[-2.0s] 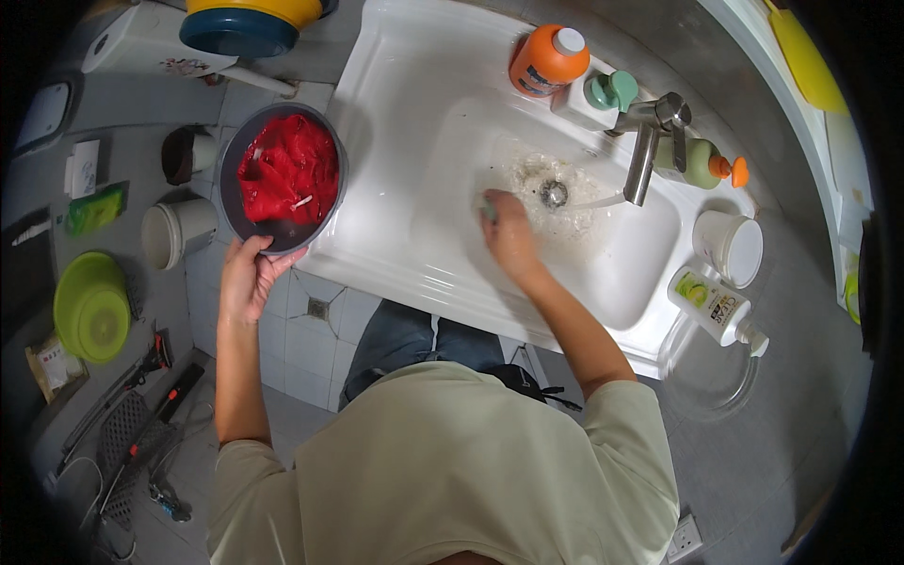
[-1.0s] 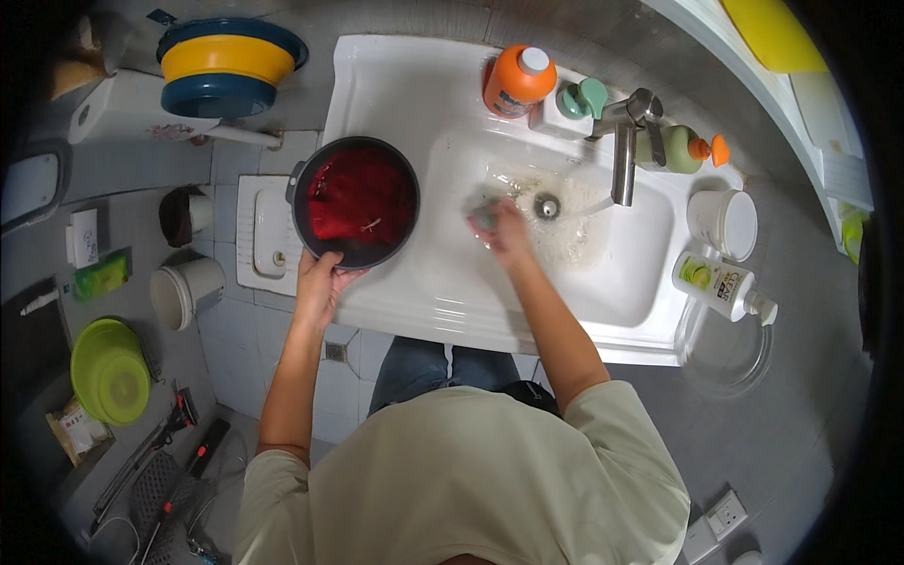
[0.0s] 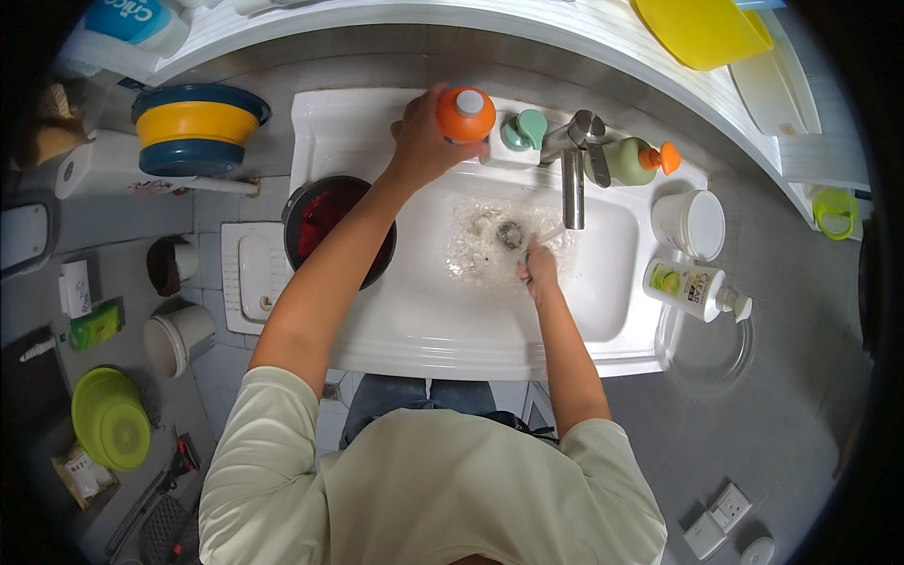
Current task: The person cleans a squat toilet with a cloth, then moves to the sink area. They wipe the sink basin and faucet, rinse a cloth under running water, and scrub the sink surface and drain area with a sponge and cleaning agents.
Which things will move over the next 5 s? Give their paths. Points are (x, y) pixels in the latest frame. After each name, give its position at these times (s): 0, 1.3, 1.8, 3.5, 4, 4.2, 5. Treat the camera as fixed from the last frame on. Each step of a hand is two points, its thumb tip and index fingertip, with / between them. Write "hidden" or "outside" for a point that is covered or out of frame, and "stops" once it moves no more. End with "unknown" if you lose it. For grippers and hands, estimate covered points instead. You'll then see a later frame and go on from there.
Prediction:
light green cloth: (525, 263) (451, 125) (455, 139) (501, 134) (510, 138) (505, 160) (508, 191)
orange bottle with white cap: (463, 117) (283, 161) (305, 150) (459, 121) stops
white dispenser with mint pump: (517, 137) (517, 137) (517, 137) (438, 229) (415, 245) (428, 239) (519, 149)
left hand: (469, 137)/(441, 89) (304, 180)/(267, 138) (327, 172)/(292, 122) (431, 267)/(421, 205) (405, 286)/(389, 217) (421, 278)/(405, 206) (502, 178)/(503, 136)
right hand: (526, 237)/(522, 242) (437, 143)/(452, 120) (452, 158)/(462, 146) (492, 158)/(499, 138) (507, 148)/(518, 133) (507, 179)/(509, 160) (501, 199)/(512, 180)

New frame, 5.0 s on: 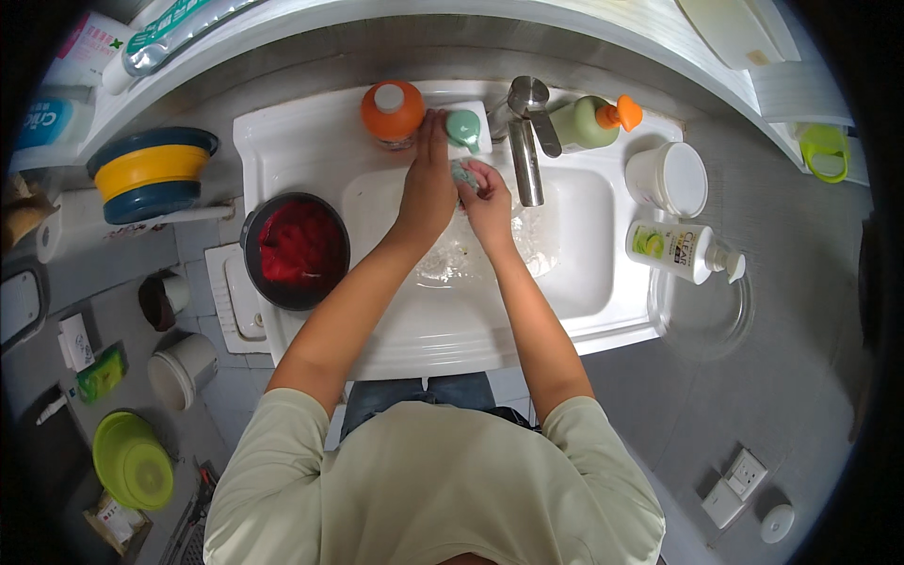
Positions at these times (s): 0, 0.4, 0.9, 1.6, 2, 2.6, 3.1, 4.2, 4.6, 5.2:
dark gray pot with red fabric: (297, 251) (297, 251) (297, 251) (297, 251) (297, 251) (297, 251) (297, 251) (299, 231) stops
light green cloth: (465, 174) (463, 199) (474, 217) (486, 237) (486, 206) (484, 154) (423, 157) (376, 192) (378, 203) (383, 223)
left hand: (452, 163)/(444, 120) (444, 215)/(451, 197) (562, 209)/(573, 160) (413, 349)/(425, 345) (385, 355)/(394, 349) (379, 357)/(389, 352) (370, 341)/(375, 334) (283, 291)/(292, 280) (284, 305)/(293, 296) (298, 325)/(307, 319)
right hand: (458, 183)/(467, 162) (477, 194)/(471, 190) (522, 189)/(503, 179) (484, 213)/(488, 217) (524, 156)/(532, 148) (497, 168)/(495, 153) (424, 178)/(419, 158) (375, 202)/(384, 189) (379, 211)/(382, 203) (388, 234)/(391, 214)

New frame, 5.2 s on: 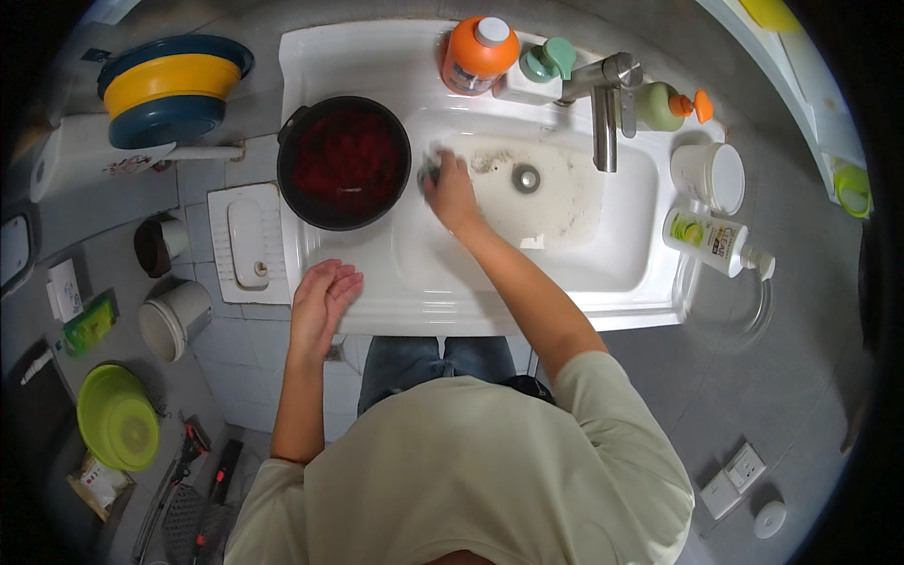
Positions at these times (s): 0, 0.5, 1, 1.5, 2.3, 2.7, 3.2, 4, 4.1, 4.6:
light green cloth: (429, 169) (443, 236) (544, 221) (557, 214) (525, 242) (478, 273) (453, 265) stops
left hand: (328, 268)/(338, 262) (351, 289)/(358, 282) (421, 297)/(428, 290) (532, 263)/(535, 263) (507, 223)/(514, 227) (446, 275)/(447, 271) (423, 290)/(422, 287) stops
right hand: (434, 181)/(438, 161) (449, 250)/(447, 239) (560, 221)/(557, 208) (563, 221)/(562, 205) (548, 192)/(547, 184) (521, 180)/(524, 165) (527, 183)/(534, 173) stops

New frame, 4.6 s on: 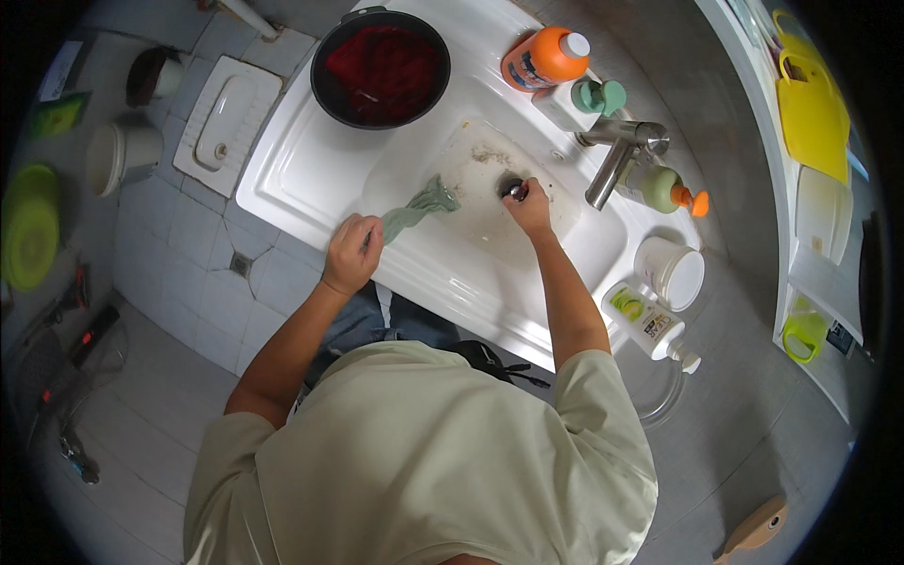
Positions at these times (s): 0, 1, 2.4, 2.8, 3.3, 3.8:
light green cloth: (420, 208) (354, 208) (349, 236) (273, 189) (272, 149) (278, 149)
left hand: (376, 226)/(376, 222) (280, 188)/(271, 173) (332, 219)/(337, 222) (264, 155)/(261, 169) (283, 147)/(279, 145) (329, 188)/(331, 177)

